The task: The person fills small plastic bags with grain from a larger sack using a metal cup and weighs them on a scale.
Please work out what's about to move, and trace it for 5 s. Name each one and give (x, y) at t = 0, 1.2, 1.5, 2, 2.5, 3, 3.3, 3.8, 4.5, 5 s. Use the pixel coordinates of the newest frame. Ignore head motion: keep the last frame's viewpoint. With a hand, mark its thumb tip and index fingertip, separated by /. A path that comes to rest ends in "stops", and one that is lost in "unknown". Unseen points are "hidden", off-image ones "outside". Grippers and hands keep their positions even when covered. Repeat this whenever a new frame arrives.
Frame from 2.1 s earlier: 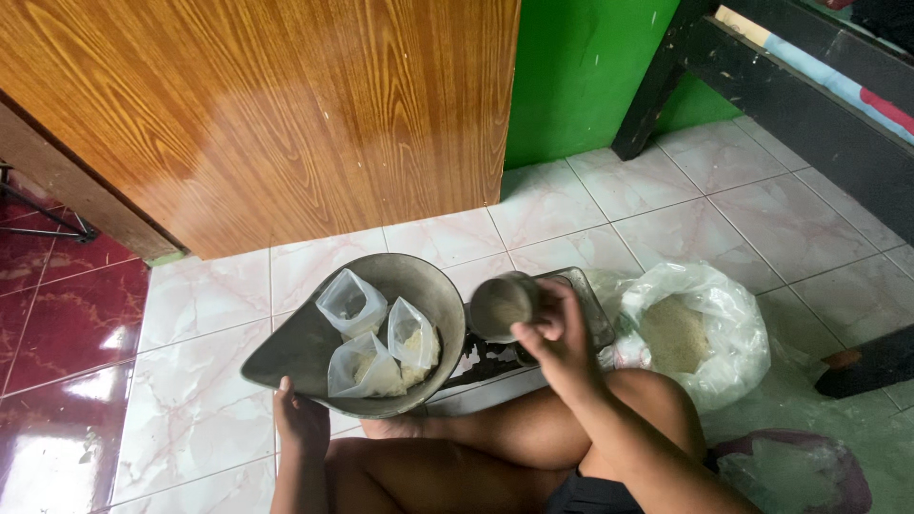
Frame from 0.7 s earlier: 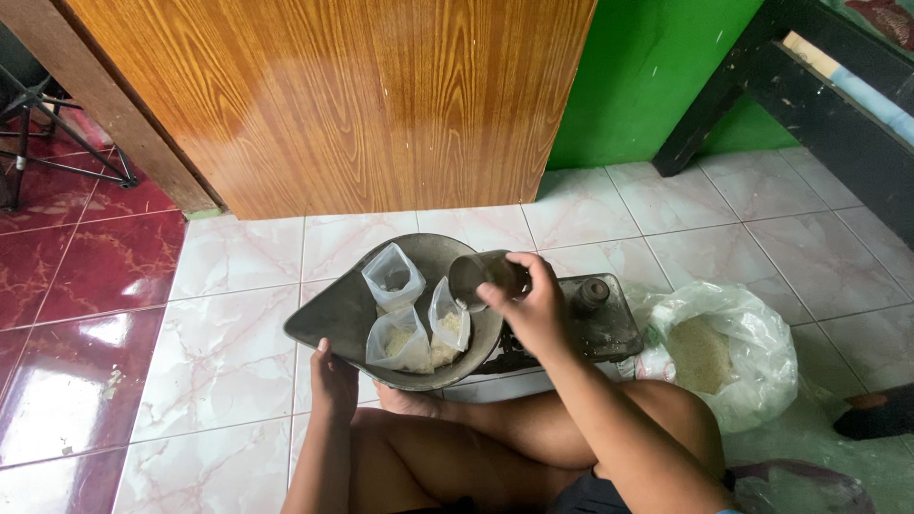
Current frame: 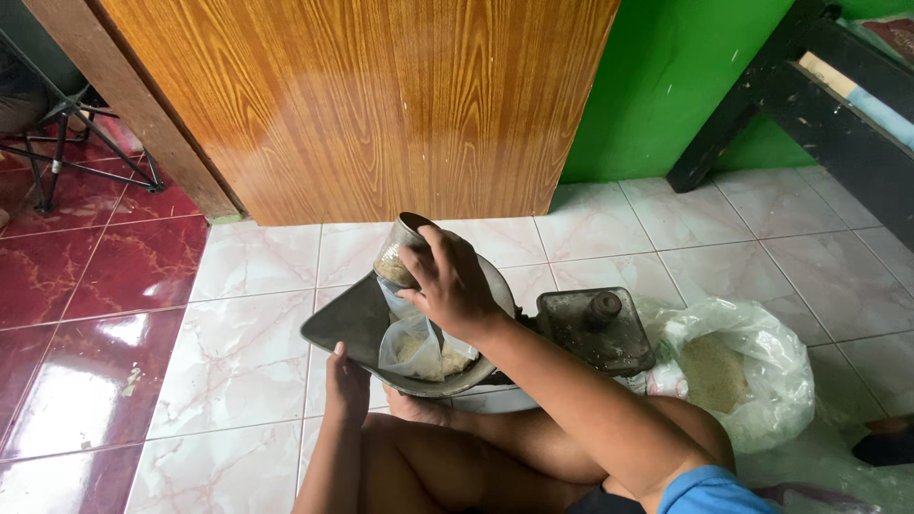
metal cup: (404, 251) (725, 363) (717, 374) (708, 378) (707, 374) (711, 374) (701, 378) (725, 366) (762, 357) (758, 355)
right hand: (405, 294)/(404, 251) (725, 370)/(759, 374) (704, 377)/(742, 366) (694, 385)/(728, 367) (691, 376)/(724, 373) (700, 382)/(738, 367) (686, 388)/(718, 365) (744, 371)/(740, 376) (734, 372)/(802, 354) (732, 373)/(793, 349)

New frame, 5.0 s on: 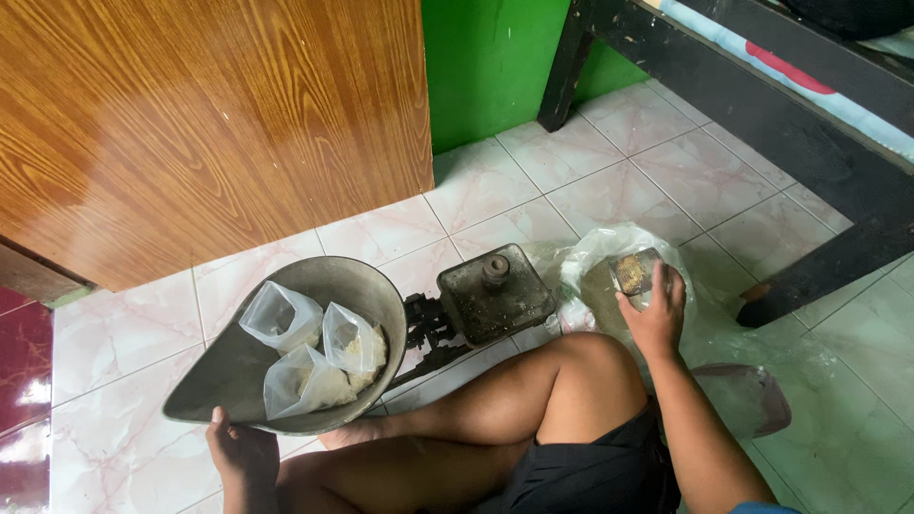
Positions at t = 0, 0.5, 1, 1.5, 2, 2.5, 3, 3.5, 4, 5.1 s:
metal cup: (636, 273) (638, 272) (641, 269) (640, 270) (643, 269) (647, 268) (590, 265) (374, 313) (276, 349) (370, 271)
left hand: (220, 409)/(230, 376) (224, 410)/(231, 378) (223, 409)/(235, 376) (221, 411)/(234, 376) (223, 409)/(236, 378) (223, 408)/(235, 376) (229, 405)/(247, 379) (221, 400)/(244, 370) stops
right hand: (619, 295)/(660, 258) (623, 292)/(660, 261) (624, 291)/(651, 261) (624, 292)/(660, 258) (628, 290)/(675, 259) (664, 279)/(688, 266) (609, 281)/(629, 257) (383, 349)/(408, 277) (297, 391)/(283, 334) (392, 272)/(403, 254)

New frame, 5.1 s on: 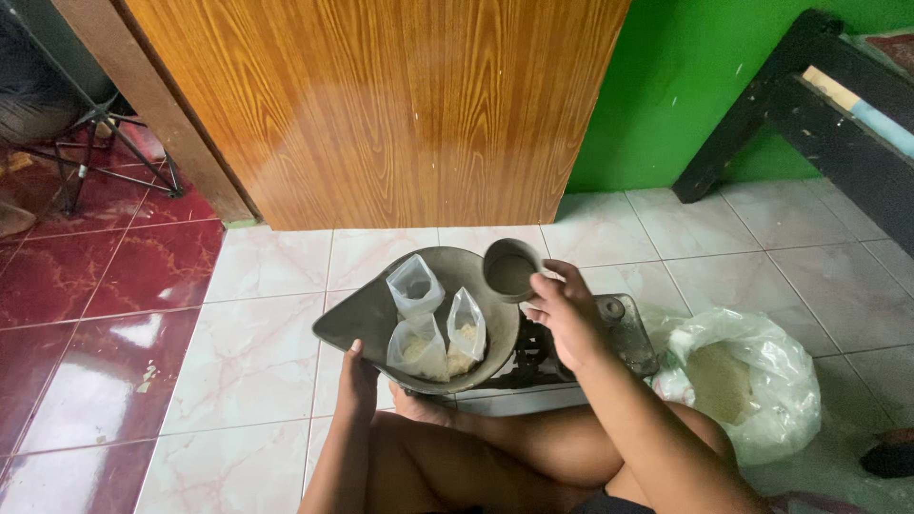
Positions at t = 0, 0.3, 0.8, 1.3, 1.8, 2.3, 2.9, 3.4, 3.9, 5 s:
metal cup: (513, 270) (689, 293) (743, 356) (747, 373) (717, 382) (718, 380) (710, 384) (730, 370) (711, 383) (792, 316)
right hand: (536, 275)/(543, 265) (716, 313)/(714, 314) (765, 369)/(754, 376) (761, 377)/(780, 395) (694, 395)/(733, 372) (705, 396)/(738, 376) (689, 401)/(719, 375) (713, 388)/(748, 367) (695, 400)/(723, 377) (810, 342)/(823, 334)

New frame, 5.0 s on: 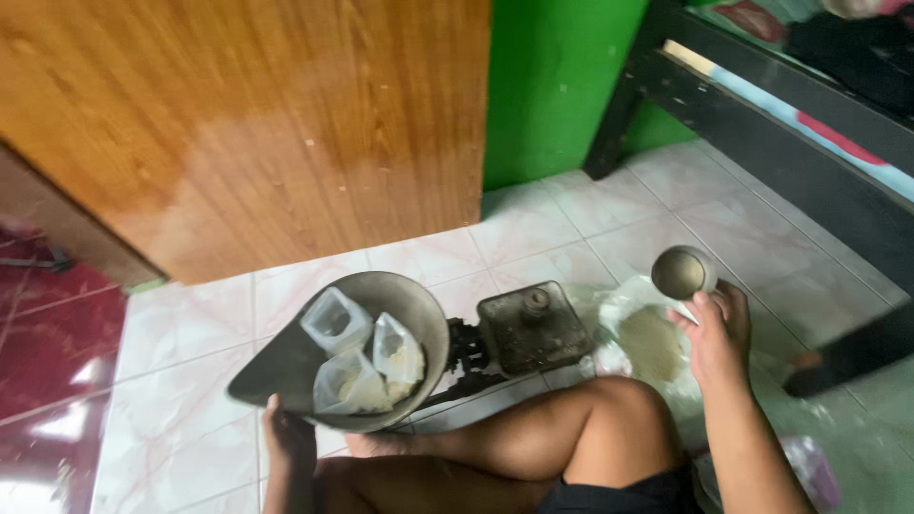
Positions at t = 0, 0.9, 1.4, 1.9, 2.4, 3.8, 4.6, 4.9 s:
metal cup: (684, 274) (338, 274) (315, 287) (589, 256) (651, 329) (672, 305) (417, 314) (337, 330)
right hand: (701, 295)/(711, 284) (341, 306)/(357, 259) (344, 317)/(317, 288) (585, 281)/(627, 253) (643, 338)/(681, 333) (687, 318)/(688, 322) (434, 342)/(447, 299) (344, 373)/(363, 318)

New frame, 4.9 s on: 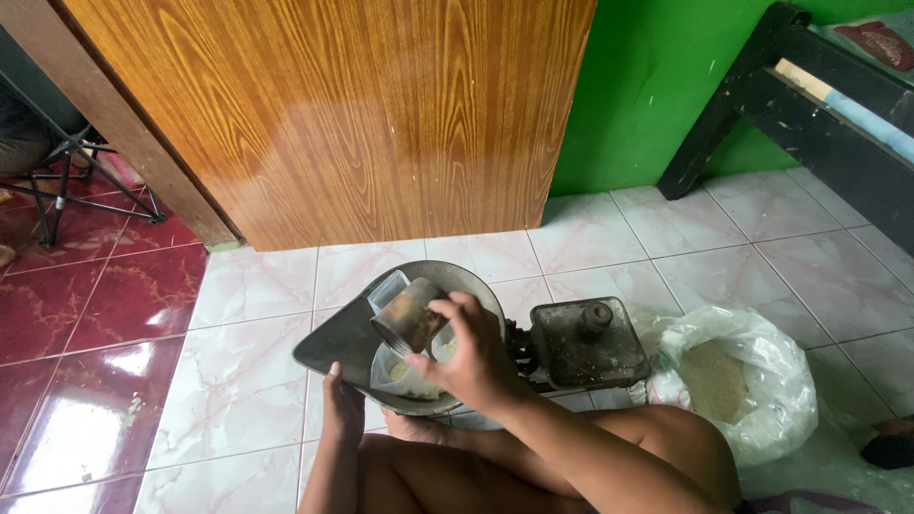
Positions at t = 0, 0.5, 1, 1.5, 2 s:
metal cup: (410, 316) (397, 336) (466, 303) (749, 348) (703, 388)
right hand: (411, 359)/(435, 308) (407, 379)/(407, 341) (466, 352)/(493, 312) (742, 355)/(786, 351) (685, 395)/(718, 379)

